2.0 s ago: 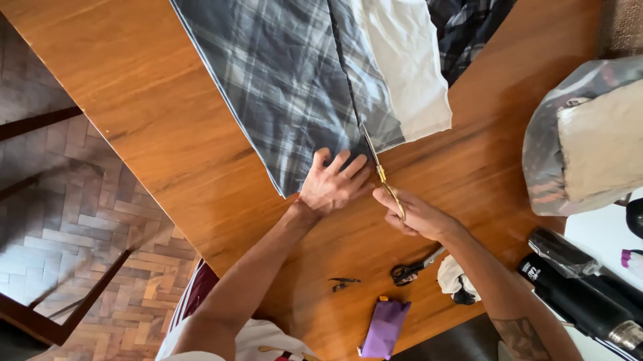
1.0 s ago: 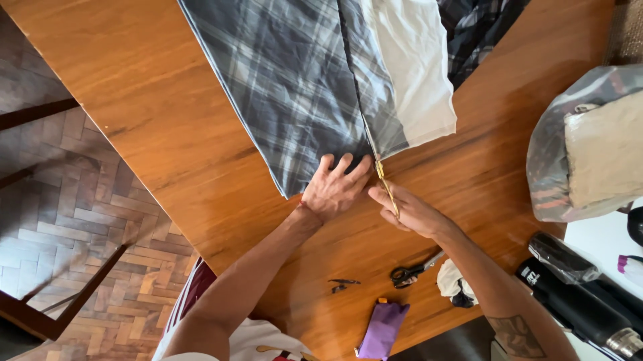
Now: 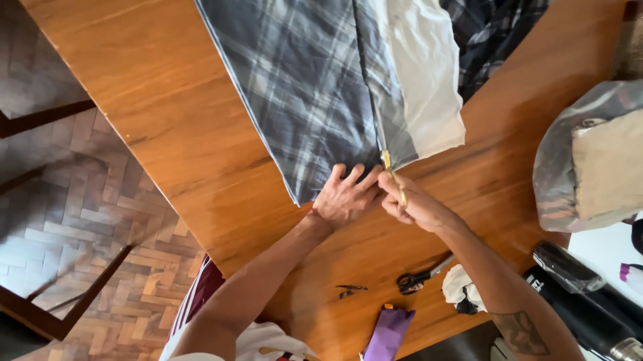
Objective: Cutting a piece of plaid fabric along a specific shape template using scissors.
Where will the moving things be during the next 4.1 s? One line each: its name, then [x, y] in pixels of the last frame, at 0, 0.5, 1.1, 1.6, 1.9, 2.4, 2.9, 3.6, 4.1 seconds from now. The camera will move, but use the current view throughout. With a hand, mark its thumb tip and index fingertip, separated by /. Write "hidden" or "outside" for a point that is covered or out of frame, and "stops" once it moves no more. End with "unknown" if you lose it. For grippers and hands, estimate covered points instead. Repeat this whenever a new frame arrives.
gold-handled scissors: [387, 160] [385, 146] [381, 133] [382, 131] [381, 130] [381, 126] [378, 117] [376, 98] [375, 81]
left hand: [380, 196]/[380, 180] [381, 197]/[381, 179] [383, 199]/[375, 183] [384, 201]/[378, 181] [387, 210]/[386, 173] [380, 209]/[383, 152] [376, 208]/[383, 153] stops
right hand: [385, 175]/[380, 188] [383, 164]/[391, 184] [380, 150]/[387, 170] [376, 151]/[380, 167] [379, 148]/[389, 172] [377, 142]/[373, 154] [375, 136]/[373, 154] [374, 115]/[374, 141] [373, 97]/[375, 119]

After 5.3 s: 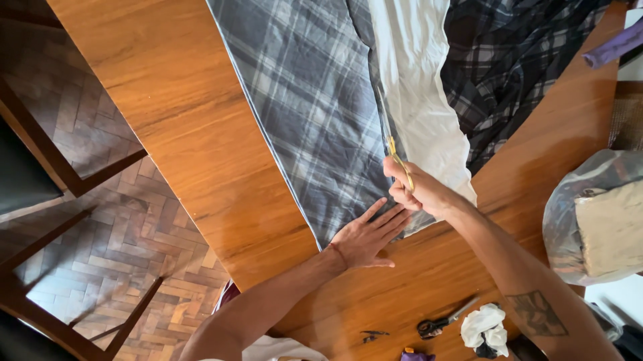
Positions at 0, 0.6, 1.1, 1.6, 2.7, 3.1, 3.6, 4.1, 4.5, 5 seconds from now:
gold-handled scissors: [392, 145] [391, 138] [385, 125] [380, 113] [375, 91] [374, 84] [373, 65] [375, 59] [401, 202] [347, 354]
left hand: [394, 267]/[410, 216] [392, 268]/[409, 216] [391, 267]/[408, 215] [392, 268]/[406, 216] [393, 267]/[406, 215] [392, 269]/[407, 216] [392, 268]/[406, 215] [393, 270]/[405, 217] [389, 275]/[404, 231] outside/[348, 322]
right hand: [391, 159]/[399, 178] [389, 157]/[402, 175] [386, 140]/[397, 161] [378, 125]/[389, 151] [374, 100]/[369, 130] [374, 91]/[370, 124] [370, 70]/[368, 106] [370, 66]/[368, 101] [429, 207]/[393, 232] [332, 359]/[324, 358]

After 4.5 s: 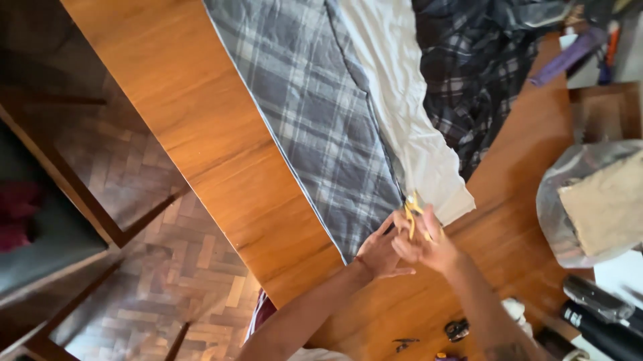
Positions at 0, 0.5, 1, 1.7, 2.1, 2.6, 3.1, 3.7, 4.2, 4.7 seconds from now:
gold-handled scissors: [412, 206] [385, 356] outside [301, 268] [143, 106] [155, 20] [159, 14] [162, 9] [167, 9] [172, 2]
left hand: [411, 275]/[418, 235] [373, 357]/[385, 313] outside/[260, 355] [178, 100]/[182, 76] [166, 17]/outside outside outside outside stops
right hand: [434, 206]/[409, 231] outside outside [285, 269]/[265, 266] [139, 107]/[117, 131] [132, 12]/[116, 41] [134, 8]/[113, 31] [142, 2]/[122, 29] outside/[126, 31] outside/[134, 24]

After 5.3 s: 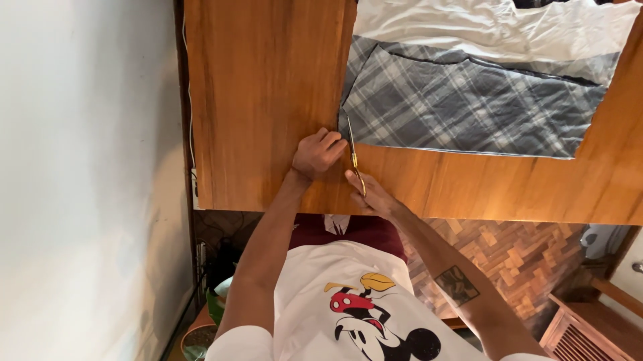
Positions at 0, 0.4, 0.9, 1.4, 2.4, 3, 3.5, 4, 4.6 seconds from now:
gold-handled scissors: [355, 159] [356, 154] [359, 143] [361, 134] [354, 121] [375, 209] [392, 205] [347, 182] [330, 137]
small gray plaid fabric scrap: [344, 127] [344, 126] [344, 122] [344, 121] [333, 126] [235, 99] stops
left hand: [341, 149]/[343, 142] [342, 147]/[342, 143] [341, 148]/[341, 142] [340, 145]/[339, 142] [335, 146]/[333, 143] [312, 123]/[309, 106] [344, 114]/[346, 90] [337, 102]/[337, 90] [339, 90]/[330, 97]
right hand: [351, 171]/[355, 187] [352, 166]/[357, 183] [357, 154]/[363, 170] [359, 147]/[369, 161] [358, 135]/[368, 147] [371, 225]/[370, 233] [386, 220]/[383, 226] [339, 189]/[334, 204] [329, 145]/[309, 160]

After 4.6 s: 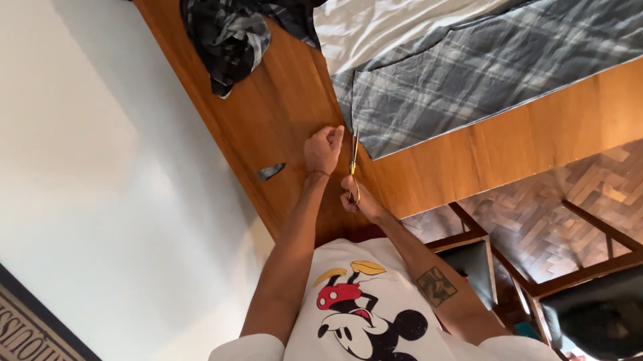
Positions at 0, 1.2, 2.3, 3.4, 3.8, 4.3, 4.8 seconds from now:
gold-handled scissors: [353, 167] [353, 165] [354, 167] [354, 160] [353, 158] [354, 149] [354, 146]
right hand: [352, 177]/[345, 192] [349, 175]/[348, 188] [356, 176]/[351, 193] [346, 173]/[351, 186] [345, 171]/[352, 185] [347, 160]/[344, 174] [346, 156]/[346, 173]

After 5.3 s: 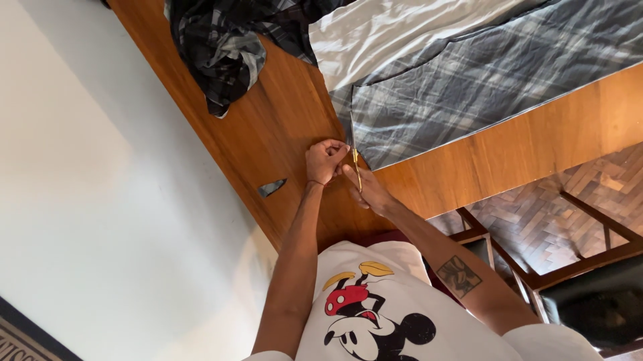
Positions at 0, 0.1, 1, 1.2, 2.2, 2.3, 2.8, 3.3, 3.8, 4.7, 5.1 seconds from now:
gold-handled scissors: [355, 155] [355, 155] [354, 140] [354, 136] [352, 136] [352, 135] [351, 129] [352, 122] [352, 110] [355, 107] [391, 197]
left hand: [347, 146]/[347, 149] [347, 146]/[346, 149] [344, 149]/[342, 152] [345, 147]/[343, 152] [345, 119]/[341, 88] [344, 117]/[340, 86] [345, 119]/[335, 82] [345, 119]/[334, 82] [344, 121]/[334, 83] [346, 122]/[334, 83] [347, 123]/[341, 85]
right hand: [348, 166]/[342, 178] [349, 164]/[344, 178] [347, 148]/[342, 171] [348, 143]/[344, 167] [346, 145]/[346, 163] [346, 142]/[346, 161] [344, 137]/[341, 155] [342, 131]/[341, 148] [345, 115]/[341, 137] [350, 113]/[346, 136] [397, 206]/[396, 226]

